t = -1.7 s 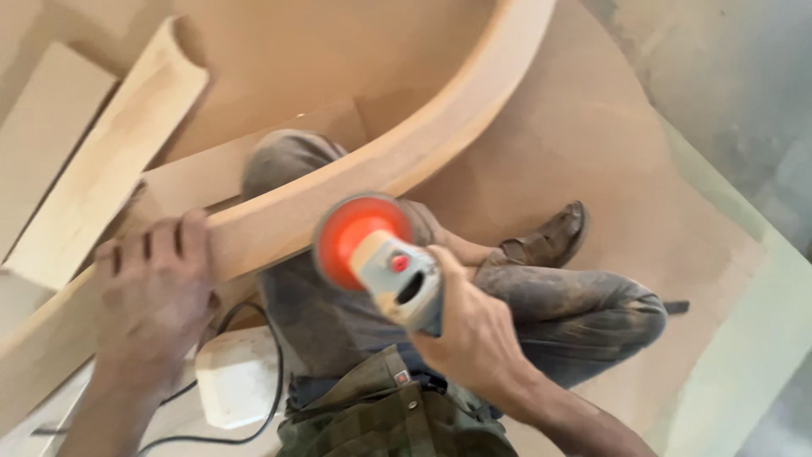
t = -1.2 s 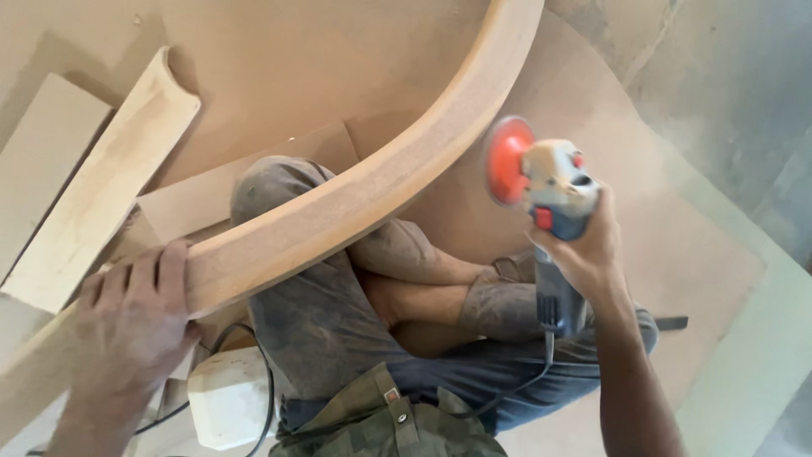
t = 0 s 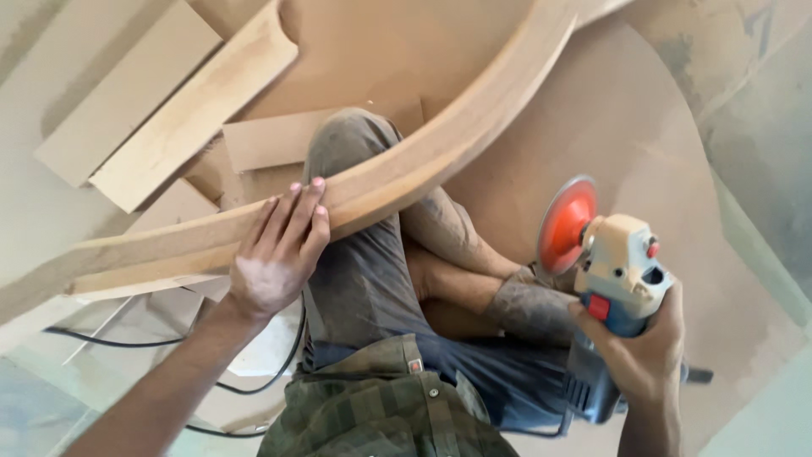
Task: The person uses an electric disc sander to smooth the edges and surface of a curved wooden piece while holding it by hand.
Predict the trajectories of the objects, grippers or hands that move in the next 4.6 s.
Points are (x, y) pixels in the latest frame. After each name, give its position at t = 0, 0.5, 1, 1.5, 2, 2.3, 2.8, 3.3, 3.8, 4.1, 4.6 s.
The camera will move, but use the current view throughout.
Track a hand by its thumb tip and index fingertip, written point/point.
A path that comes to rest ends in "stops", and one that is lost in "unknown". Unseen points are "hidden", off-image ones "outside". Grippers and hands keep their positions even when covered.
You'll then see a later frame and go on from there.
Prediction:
electric disc sander with orange pad: (615, 294) (596, 289) (608, 290) (630, 302) (488, 274) (463, 261) (585, 202) (626, 152) (592, 184) (642, 148) (634, 148)
long curved wooden piece: (362, 193) (360, 210) (360, 204) (359, 198) (356, 207) (361, 206) stops
left hand: (312, 228)/(319, 209) (305, 236)/(303, 232) (292, 226)/(299, 206) (288, 255)/(302, 200) (307, 236)/(305, 182) (307, 224)/(306, 187) (313, 247)/(308, 182) (309, 254)/(308, 176) (306, 251)/(311, 173) (313, 264)/(312, 177) (314, 265)/(312, 176)
right hand: (576, 308)/(631, 271) (557, 303)/(611, 259) (567, 304)/(626, 263) (585, 313)/(648, 275) (468, 305)/(522, 238) (461, 303)/(506, 229) (561, 227)/(620, 166) (596, 180)/(652, 129) (572, 213)/(627, 151) (619, 175)/(669, 130) (610, 174)/(662, 125)

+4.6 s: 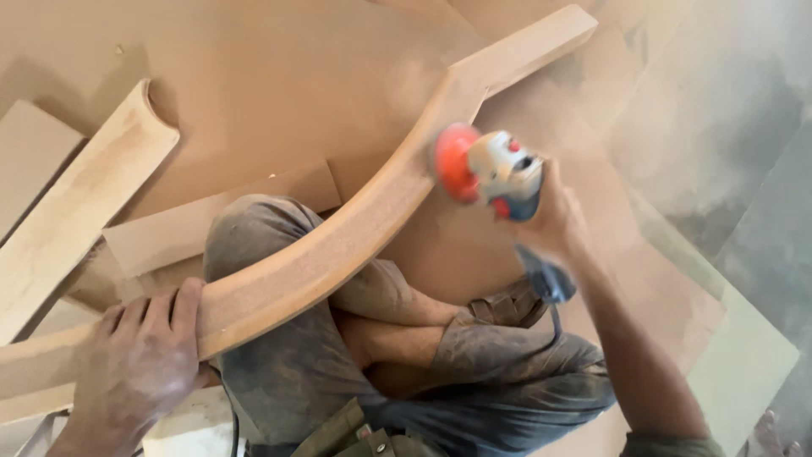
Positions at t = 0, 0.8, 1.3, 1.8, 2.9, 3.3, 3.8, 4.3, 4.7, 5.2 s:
electric disc sander with orange pad: (510, 187) (505, 212) (456, 274) (442, 270) (392, 316) (452, 260) (526, 164) (391, 302) (397, 293) (522, 182)
long curved wooden piece: (258, 297) (260, 299) (252, 300) (259, 301) (246, 305) (255, 303) (248, 313) (244, 300) (249, 302) (248, 307)
left hand: (211, 379)/(186, 282) (210, 361)/(189, 284) (204, 363)/(181, 290) (199, 342)/(187, 294) (206, 358)/(180, 294) (194, 342)/(186, 294) (203, 368)/(184, 303) (201, 363)/(177, 291) (211, 364)/(184, 293) (205, 368)/(183, 296)
right hand: (495, 214)/(529, 162) (488, 244)/(527, 186) (448, 307)/(483, 237) (436, 304)/(468, 233) (395, 357)/(423, 276) (444, 289)/(478, 222) (511, 194)/(550, 147) (389, 348)/(427, 267) (391, 337)/(433, 258) (507, 209)/(536, 165)

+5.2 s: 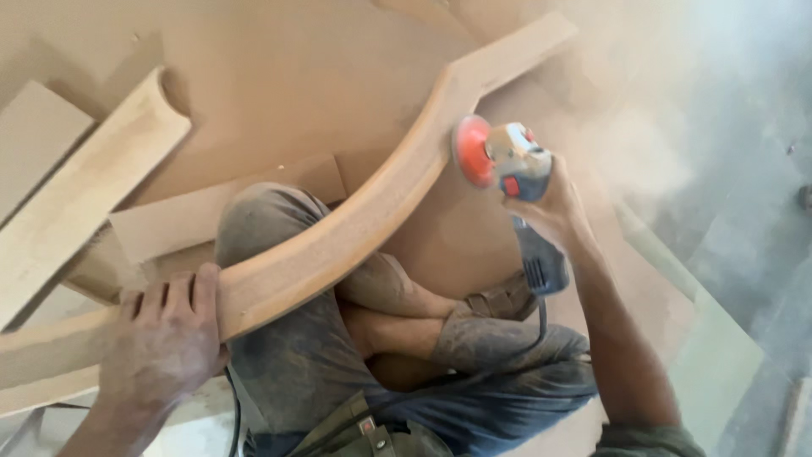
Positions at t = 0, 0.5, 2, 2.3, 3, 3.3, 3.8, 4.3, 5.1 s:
electric disc sander with orange pad: (523, 178) (491, 294) (456, 226) (508, 172) (550, 268) (566, 302) (534, 322) (368, 328) (395, 316)
long curved wooden piece: (266, 284) (263, 281) (266, 287) (267, 287) (221, 294) (242, 264) (251, 295) (256, 293) (249, 300)
left hand: (223, 341)/(207, 270) (211, 327)/(201, 267) (218, 344)/(205, 272) (213, 347)/(203, 274) (114, 373)/(98, 304) (161, 365)/(142, 278) (236, 342)/(217, 266) (225, 309)/(221, 269) (216, 308)/(208, 280)
right hand: (509, 202)/(536, 163) (464, 318)/(501, 253) (450, 257)/(480, 197) (490, 197)/(519, 157) (525, 290)/(556, 245) (536, 319)/(573, 276) (506, 344)/(553, 279) (388, 368)/(399, 282) (402, 362)/(425, 274)

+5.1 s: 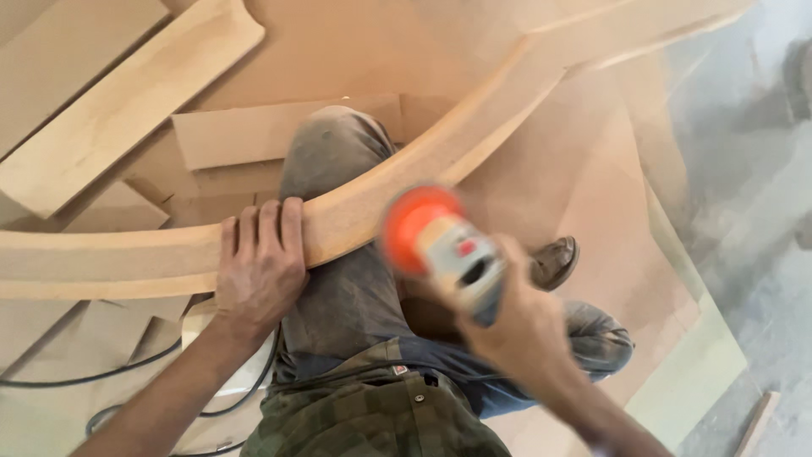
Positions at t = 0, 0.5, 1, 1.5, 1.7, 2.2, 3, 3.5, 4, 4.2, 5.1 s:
electric disc sander with orange pad: (462, 269) (574, 200) (610, 258) (623, 276) (625, 279) (637, 297) (601, 302) (589, 314) (551, 304) (550, 303) (477, 287)
long curved wooden piece: (324, 228) (331, 233) (315, 226) (297, 192) (300, 191) (439, 197) (477, 189) (532, 173) (517, 182) (527, 179) (540, 163)
left hand: (292, 231)/(288, 201) (295, 252)/(298, 206) (298, 265)/(293, 195) (118, 265)/(101, 220) (55, 291)/(51, 242) (232, 221)/(228, 189) (179, 280)/(159, 183) (284, 275)/(276, 202) (275, 286)/(286, 197) (258, 301)/(236, 211) (304, 288)/(265, 220)
right hand: (462, 313)/(499, 233) (545, 228)/(605, 174) (577, 272)/(621, 237) (591, 283)/(632, 266) (593, 289)/(635, 266) (601, 301)/(644, 279) (571, 308)/(613, 284) (554, 325)/(625, 285) (511, 322)/(585, 272) (511, 322)/(582, 273) (448, 314)/(518, 252)

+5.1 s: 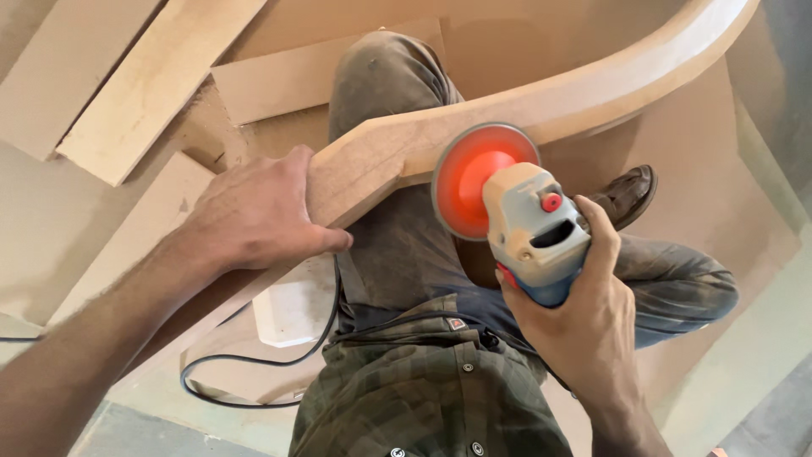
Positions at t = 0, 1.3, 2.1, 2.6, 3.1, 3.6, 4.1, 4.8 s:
electric disc sander with orange pad: (535, 241) (518, 243) (639, 220) (656, 254) (604, 247) (462, 244) (635, 205) (613, 193)
long curved wooden piece: (615, 86) (604, 102) (627, 106) (540, 117) (561, 113) (538, 114) (524, 117) (488, 130)
left hand: (342, 248)/(298, 179) (335, 247)/(292, 184) (339, 258)/(298, 178) (195, 244)/(146, 140) (264, 203)/(279, 110) (277, 204)/(289, 113) (259, 214)/(273, 114) (241, 226)/(258, 120)
right hand: (502, 273)/(588, 197) (486, 270)/(565, 205) (597, 241)/(681, 189) (617, 267)/(694, 225) (563, 273)/(647, 211) (474, 290)/(516, 204) (597, 220)/(672, 169) (590, 224)/(657, 170)

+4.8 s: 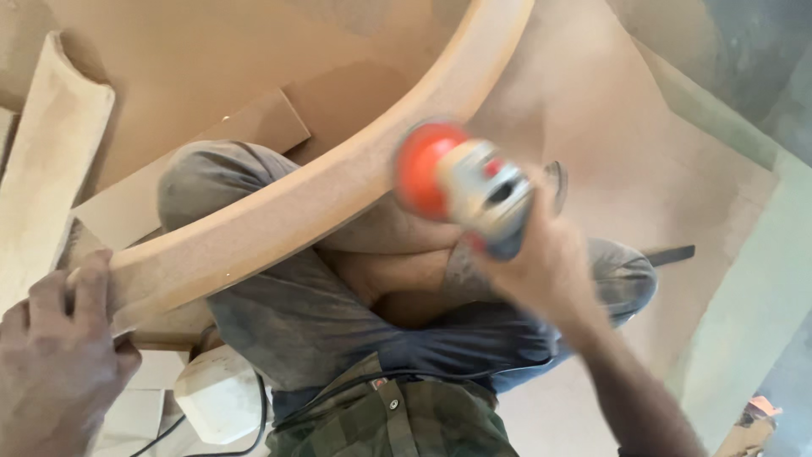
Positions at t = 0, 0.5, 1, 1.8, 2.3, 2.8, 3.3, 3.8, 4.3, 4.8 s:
electric disc sander with orange pad: (485, 203) (580, 204) (544, 243) (361, 297) (511, 118) (466, 184) (578, 180) (567, 244) (578, 264) (555, 260)
long curved wooden piece: (368, 163) (310, 203) (281, 175) (262, 236) (276, 240) (288, 231) (272, 260) (227, 238) (242, 247) (221, 281)
left hand: (128, 350)/(98, 255) (34, 392)/outside (184, 306)/(182, 224) (170, 311)/(206, 255) (176, 309)/(215, 259) (163, 315)/(209, 262) (107, 349)/(161, 312) (109, 368)/(94, 330) (197, 332)/(171, 261) (214, 346)/(158, 275)
right hand: (473, 241)/(522, 166) (548, 223)/(588, 170) (525, 273)/(553, 202) (396, 345)/(391, 236) (499, 156)/(534, 70) (471, 230)/(497, 138) (570, 205)/(563, 161) (625, 230)/(559, 210) (640, 258)/(579, 228) (595, 253)/(552, 222)

